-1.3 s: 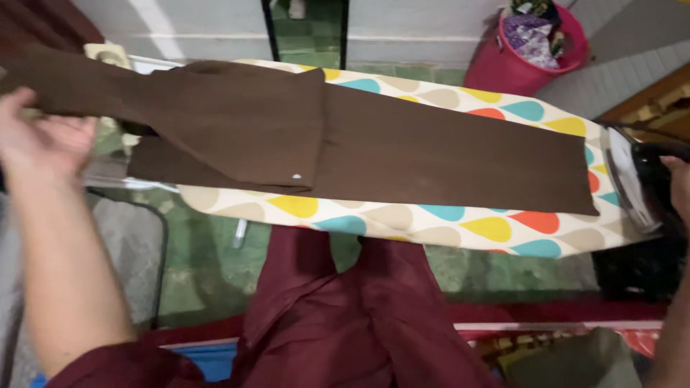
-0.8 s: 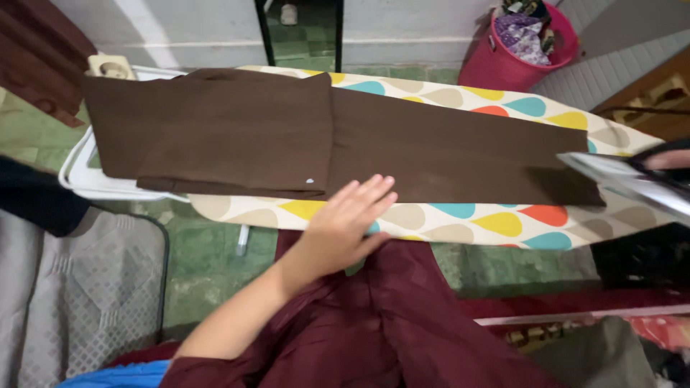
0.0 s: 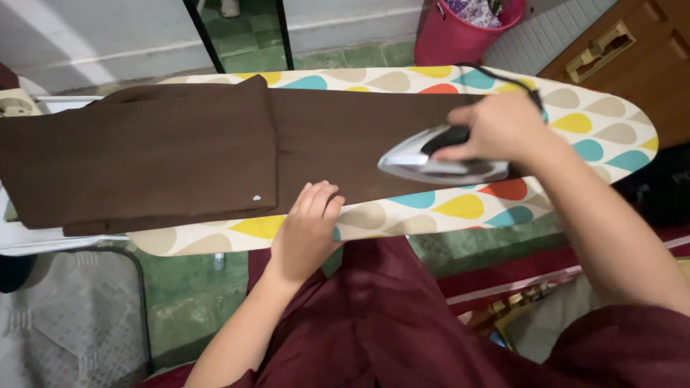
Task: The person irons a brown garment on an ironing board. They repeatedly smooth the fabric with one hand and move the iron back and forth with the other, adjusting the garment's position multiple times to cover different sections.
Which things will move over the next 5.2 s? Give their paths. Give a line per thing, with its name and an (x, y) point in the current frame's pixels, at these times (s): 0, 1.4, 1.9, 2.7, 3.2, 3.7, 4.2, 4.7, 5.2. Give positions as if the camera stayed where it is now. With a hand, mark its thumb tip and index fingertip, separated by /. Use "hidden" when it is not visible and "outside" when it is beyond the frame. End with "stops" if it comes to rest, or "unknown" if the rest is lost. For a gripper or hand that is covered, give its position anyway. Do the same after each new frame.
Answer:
brown trousers: (275, 151) (275, 151) (275, 151) (275, 151) (275, 151) (300, 149) (290, 168) (267, 166) (267, 166)
black and silver iron: (447, 154) (451, 93) (531, 110) (318, 112) (372, 107) (522, 116) (296, 123) (213, 106) (222, 106)
left hand: (343, 238)/(343, 199) (337, 239)/(338, 199) (340, 240)/(340, 199) (344, 243)/(337, 203) (309, 201)/(299, 174) (270, 85)/(255, 61) (182, 185)/(172, 164) (206, 192)/(195, 173) (207, 191)/(197, 176)
right hand: (438, 159)/(458, 129) (424, 89)/(452, 63) (519, 114)/(547, 84) (281, 120)/(299, 85) (345, 94)/(386, 75) (505, 108)/(534, 96) (272, 117)/(300, 93) (178, 91)/(212, 73) (193, 101)/(220, 73)

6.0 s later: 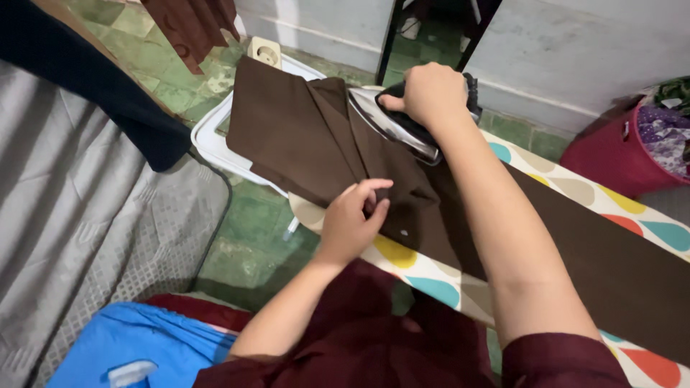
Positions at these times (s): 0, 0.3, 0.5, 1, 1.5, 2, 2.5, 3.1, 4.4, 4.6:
brown trousers: (437, 205) (437, 205) (437, 205) (437, 205) (452, 189) (456, 214) (448, 195) (445, 196) (446, 195) (439, 186)
black and silver iron: (401, 122) (460, 165) (567, 244) (624, 342) (416, 355) (314, 295) (269, 292) (261, 271) (592, 297) (538, 239)
left hand: (386, 202)/(387, 182) (382, 178)/(383, 163) (409, 126)/(409, 110) (453, 255)/(428, 224) (427, 172)/(428, 159) (396, 149)/(392, 133) (267, 152)/(271, 140) (277, 136)/(278, 124) (406, 222)/(402, 204) (398, 235)/(391, 221)
right hand: (381, 102)/(418, 94) (432, 132)/(468, 128) (537, 203)/(583, 205) (610, 311)/(653, 302) (411, 251)/(445, 226) (325, 208)/(356, 189) (310, 211)/(343, 189) (296, 198)/(328, 177) (551, 239)/(595, 239) (482, 180)/(523, 173)

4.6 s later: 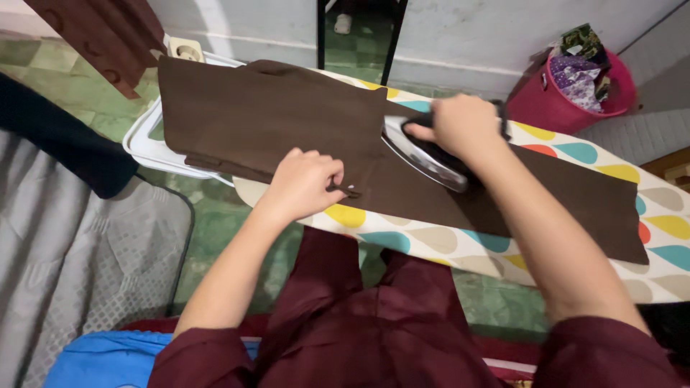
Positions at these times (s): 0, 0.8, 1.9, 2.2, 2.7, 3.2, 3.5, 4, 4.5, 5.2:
brown trousers: (377, 151) (380, 151) (380, 151) (369, 161) (379, 155) (394, 149) (426, 160) (413, 164) (415, 168) (411, 163)
black and silver iron: (431, 149) (626, 194) (671, 211) (676, 217) (689, 231) outside outside outside outside outside
left hand: (342, 197)/(332, 184) (465, 211)/(464, 168) (232, 149)/(221, 132) (152, 145)/(143, 153) (169, 128)/(164, 146) (513, 214)/(504, 179) (452, 205)/(447, 182) (389, 163)/(380, 135) (346, 210)/(346, 196) (404, 227)/(413, 196)
right hand: (409, 134)/(444, 121) (592, 170)/(641, 185) (637, 188)/(661, 194) (504, 191)/(515, 183) (481, 196)/(495, 187) (585, 155)/(532, 162) (636, 184)/(611, 181) (669, 205)/outside (675, 244)/outside outside

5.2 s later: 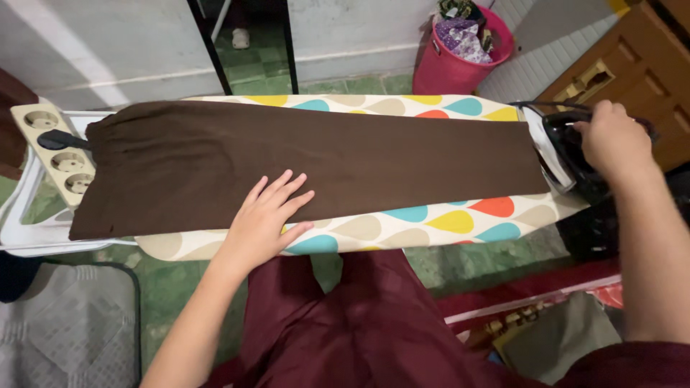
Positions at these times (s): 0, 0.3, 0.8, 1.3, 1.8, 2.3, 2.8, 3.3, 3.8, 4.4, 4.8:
brown trousers: (313, 167) (313, 167) (313, 167) (313, 167) (313, 167) (313, 167) (313, 167) (292, 157) (280, 176) (284, 167) (285, 175)
black and silver iron: (577, 149) (582, 135) (582, 135) (596, 110) (426, 191) (422, 190) (434, 181) (210, 242) (322, 204) (190, 244) (120, 254)
left hand: (309, 227)/(309, 194) (315, 220)/(317, 190) (316, 218)/(323, 192) (313, 222)/(319, 197) (304, 210)/(307, 182) (301, 210)/(302, 180) (243, 196)/(237, 174) (51, 240)/(49, 246) (85, 240)/(59, 233) (86, 238)/(51, 226) (80, 236)/(50, 227)
right hand: (577, 126)/(603, 125) (555, 190)/(560, 161) (550, 186)/(542, 175) (578, 83)/(596, 81) (429, 197)/(447, 160) (424, 202)/(441, 172) (440, 189)/(460, 156) (216, 238)/(242, 202) (332, 194)/(359, 160) (209, 234)/(237, 196) (133, 247)/(160, 204)

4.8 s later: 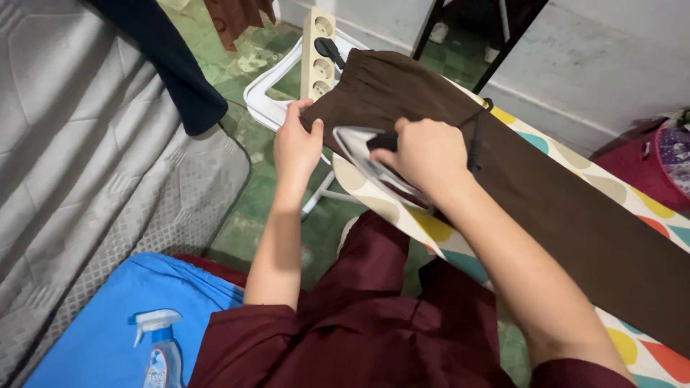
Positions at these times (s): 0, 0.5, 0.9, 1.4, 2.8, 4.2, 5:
brown trousers: (491, 178) (496, 186) (504, 182) (497, 178) stops
black and silver iron: (383, 164) (389, 174) (479, 216) outside (506, 136) outside (620, 207)
left hand: (321, 122)/(308, 102) (322, 117)/(307, 97) (323, 122)/(309, 99) (385, 135)/(367, 103) (462, 180)/(448, 128) (465, 182)/(457, 133) (509, 209)/(519, 167)
right hand: (370, 160)/(407, 140) (380, 173)/(410, 151) (471, 217)/(502, 199) outside (490, 135)/(520, 115) outside (595, 200)/(638, 188)

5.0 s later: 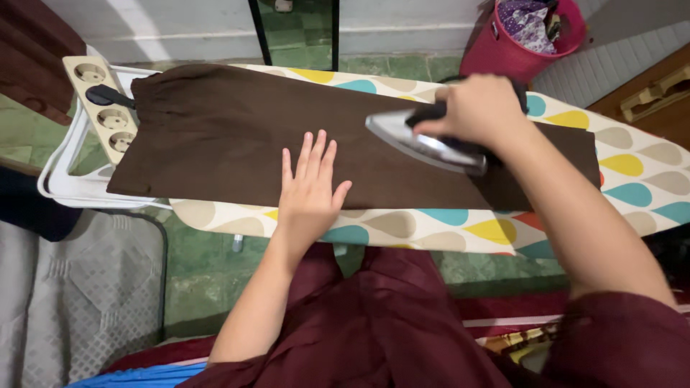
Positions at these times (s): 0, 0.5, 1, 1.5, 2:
black and silver iron: (433, 137) (502, 176) (569, 183) (610, 182) (642, 191)
left hand: (348, 185)/(332, 144) (348, 184)/(334, 143) (459, 213)/(457, 167) (459, 215)/(459, 166) (453, 217)/(450, 169)
right hand: (416, 138)/(446, 108) (492, 166)/(531, 156) (556, 170)/(601, 169) (596, 160)/(641, 168) (626, 164)/(677, 173)

